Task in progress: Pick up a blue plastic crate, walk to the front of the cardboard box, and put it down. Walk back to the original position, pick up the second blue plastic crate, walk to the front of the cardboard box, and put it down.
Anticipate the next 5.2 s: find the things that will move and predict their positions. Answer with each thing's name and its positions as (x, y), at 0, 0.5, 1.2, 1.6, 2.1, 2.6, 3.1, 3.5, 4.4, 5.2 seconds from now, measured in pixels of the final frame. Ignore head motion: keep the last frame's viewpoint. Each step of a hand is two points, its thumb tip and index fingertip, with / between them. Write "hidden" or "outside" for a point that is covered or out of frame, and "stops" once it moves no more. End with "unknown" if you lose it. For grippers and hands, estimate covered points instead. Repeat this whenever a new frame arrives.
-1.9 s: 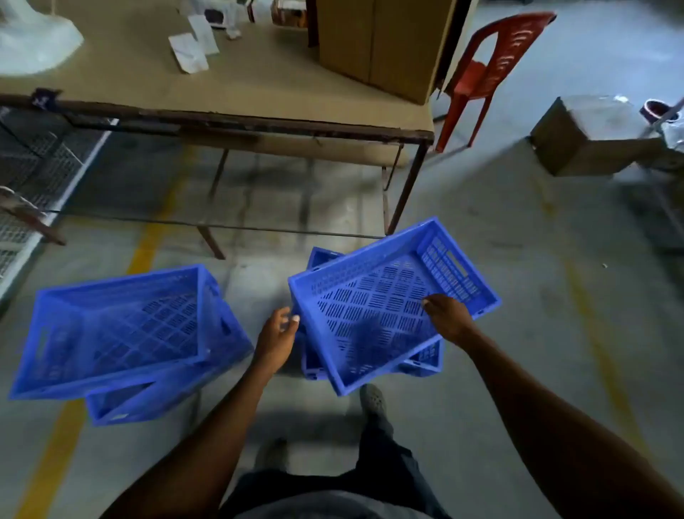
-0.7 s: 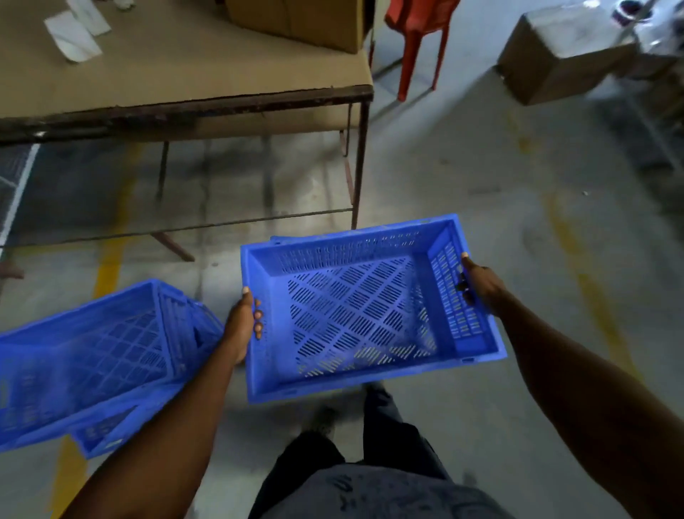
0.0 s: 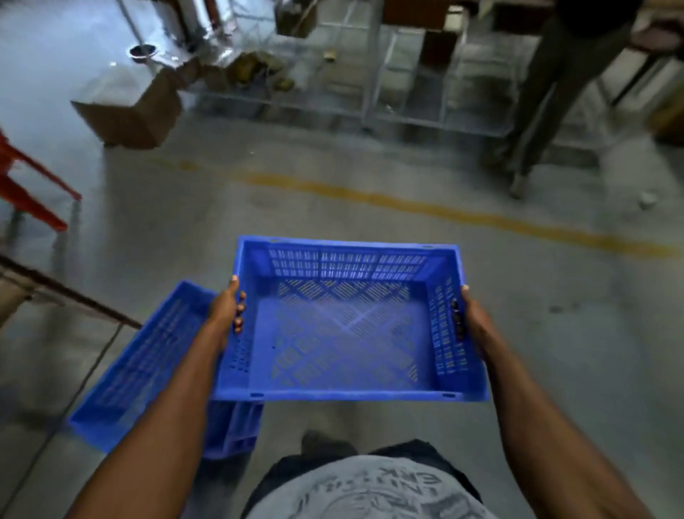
blue crate with lattice bottom: (351, 323) (642, 482) outside outside outside outside outside outside outside outside
left hand: (236, 276)/(244, 298) (541, 326)/(526, 352) outside outside outside outside outside outside outside outside
right hand: (462, 285)/(451, 309) outside outside outside outside outside outside outside outside outside

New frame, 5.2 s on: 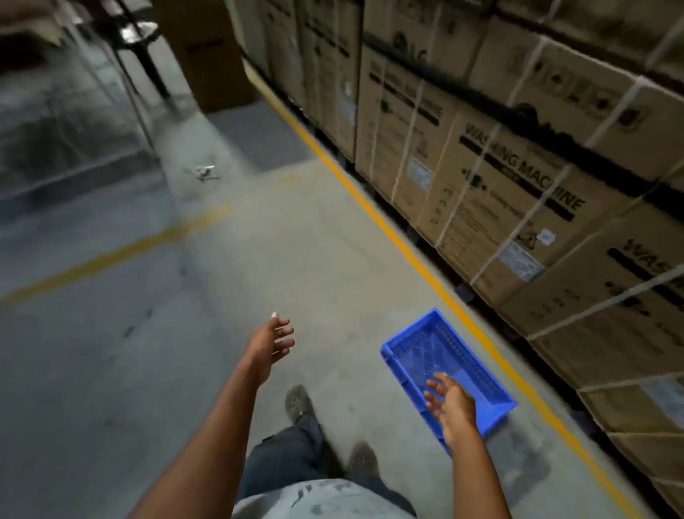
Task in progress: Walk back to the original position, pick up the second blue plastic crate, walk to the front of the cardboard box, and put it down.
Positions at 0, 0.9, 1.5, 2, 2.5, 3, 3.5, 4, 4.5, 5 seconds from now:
left hand: (279, 317)/(291, 325) outside outside outside unknown
right hand: (440, 379)/(432, 379) outside outside outside outside outside outside outside outside outside

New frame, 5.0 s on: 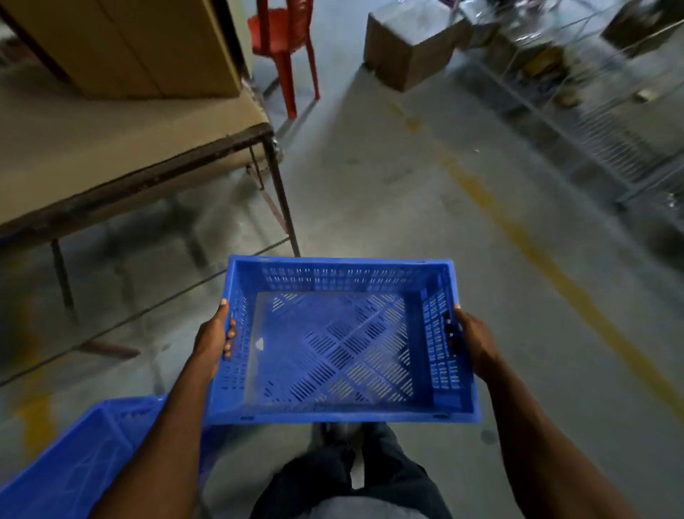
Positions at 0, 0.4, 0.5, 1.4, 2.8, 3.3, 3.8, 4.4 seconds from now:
darker blue crate with lattice bottom: (342, 340) (413, 360) (440, 381) outside hidden hidden hidden hidden
left hand: (227, 298)/(233, 325) (329, 266)/(322, 292) (367, 271)/(355, 297) outside unknown
right hand: (452, 305)/(443, 321) (576, 388)/(531, 404) (616, 436)/(565, 447) outside unknown

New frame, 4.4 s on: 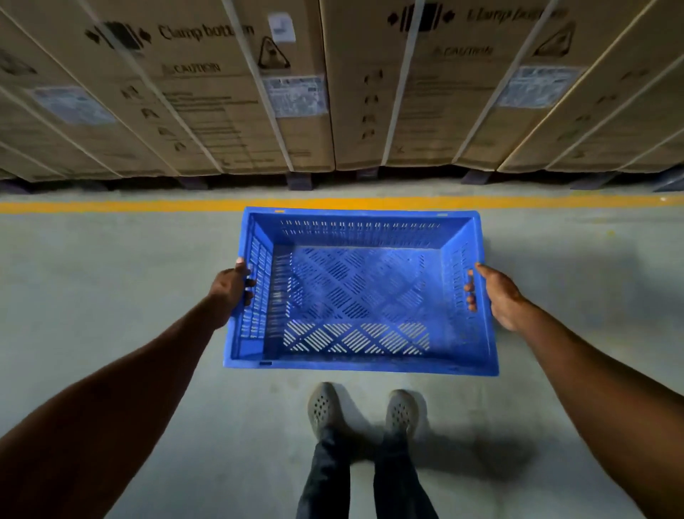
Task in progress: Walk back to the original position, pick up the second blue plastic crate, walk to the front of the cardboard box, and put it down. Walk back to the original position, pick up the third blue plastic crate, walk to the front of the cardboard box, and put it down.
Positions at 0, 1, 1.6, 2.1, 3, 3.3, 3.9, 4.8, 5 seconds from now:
darker blue crate with lattice bottom: (361, 291) (362, 269) (367, 266) (366, 265) (363, 267) (363, 267) (363, 267) hidden hidden
left hand: (243, 258)/(254, 277) (270, 243)/(278, 259) (272, 249)/(282, 258) (277, 257)/(280, 265) (157, 341)/(186, 352) outside/(46, 506) outside unknown
right hand: (478, 265)/(471, 279) (450, 249)/(438, 258) (454, 247)/(443, 254) (455, 249)/(453, 263) (480, 314)/(461, 321) (427, 380)/(414, 383) outside unknown

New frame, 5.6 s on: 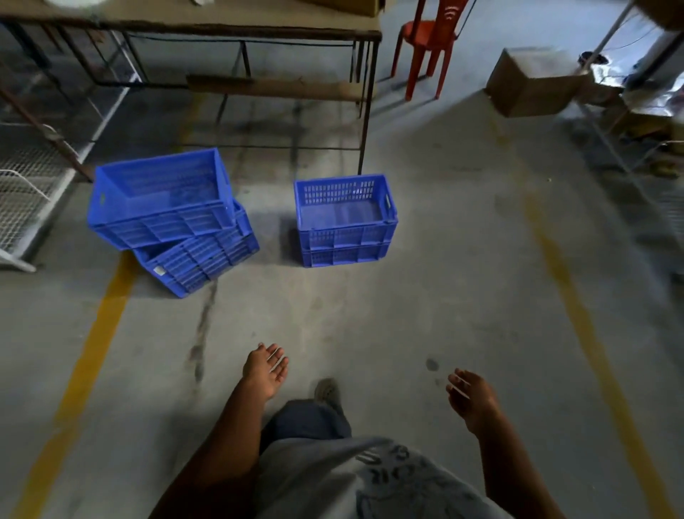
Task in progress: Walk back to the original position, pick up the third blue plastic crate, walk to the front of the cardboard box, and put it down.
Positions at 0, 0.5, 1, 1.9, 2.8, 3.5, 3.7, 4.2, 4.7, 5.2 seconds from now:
blue crate with solid bottom: (344, 212) (344, 212) (344, 212) (346, 214) (356, 160) (380, 126) (382, 126) (431, 167) (462, 337) outside
left hand: (265, 344)/(282, 346) (283, 220)/(292, 225) (298, 163)/(303, 170) (297, 198)/(303, 203) (291, 123)/(297, 136) (316, 67)/(319, 86) (331, 59)/(331, 77) (423, 75)/(412, 98) (534, 213)/(497, 237) outside
right hand: (463, 375)/(452, 374) (444, 244)/(435, 248) (405, 167)/(402, 172) (387, 184)/(388, 199) (419, 132)/(412, 136) (456, 100)/(444, 111) (457, 112)/(446, 117) (491, 180)/(478, 184) (506, 495)/(474, 458) outside

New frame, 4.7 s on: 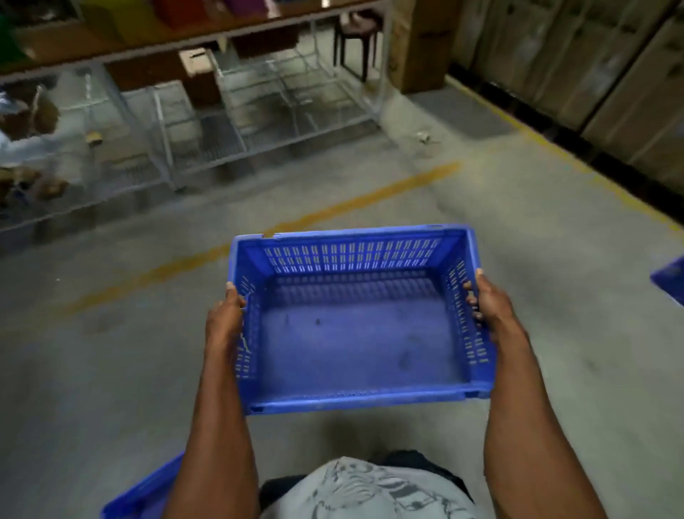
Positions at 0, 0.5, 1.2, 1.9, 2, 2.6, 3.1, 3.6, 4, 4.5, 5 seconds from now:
blue crate with solid bottom: (358, 321) (534, 279) outside outside outside outside outside outside outside stops
left hand: (229, 279)/(248, 310) (442, 201)/(441, 223) (638, 156)/(623, 177) outside outside outside outside outside outside outside outside
right hand: (478, 268)/(463, 290) outside/(658, 322) outside outside outside outside outside outside outside outside outside

